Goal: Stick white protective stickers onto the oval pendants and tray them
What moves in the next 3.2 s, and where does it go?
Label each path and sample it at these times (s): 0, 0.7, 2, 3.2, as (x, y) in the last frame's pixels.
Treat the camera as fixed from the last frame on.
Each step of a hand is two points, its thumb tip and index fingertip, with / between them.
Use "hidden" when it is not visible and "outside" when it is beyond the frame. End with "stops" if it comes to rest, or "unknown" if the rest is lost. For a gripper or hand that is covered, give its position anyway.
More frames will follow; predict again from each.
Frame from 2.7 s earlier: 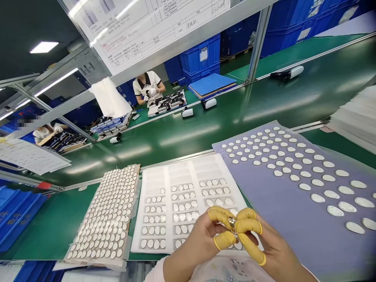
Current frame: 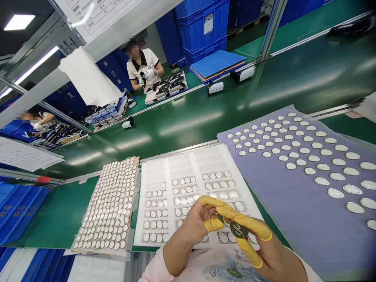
oval metal pendant: (224, 219) (173, 190) (156, 186) (156, 186)
oval metal pendant: (239, 230) (242, 219) (235, 221) (228, 213)
left hand: (224, 229)/(218, 208) (178, 188)/(177, 183) (230, 221)/(225, 224) (226, 213)/(223, 219)
right hand: (239, 241)/(230, 224) (239, 224)/(236, 211) (237, 224)/(234, 212) (232, 219)/(242, 230)

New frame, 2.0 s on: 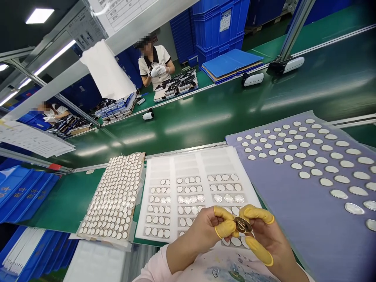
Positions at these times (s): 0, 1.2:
oval metal pendant: (243, 225) (235, 216)
left hand: (238, 224)/(231, 227) (233, 216)/(229, 221)
right hand: (244, 228)/(241, 216) (239, 222)/(249, 235)

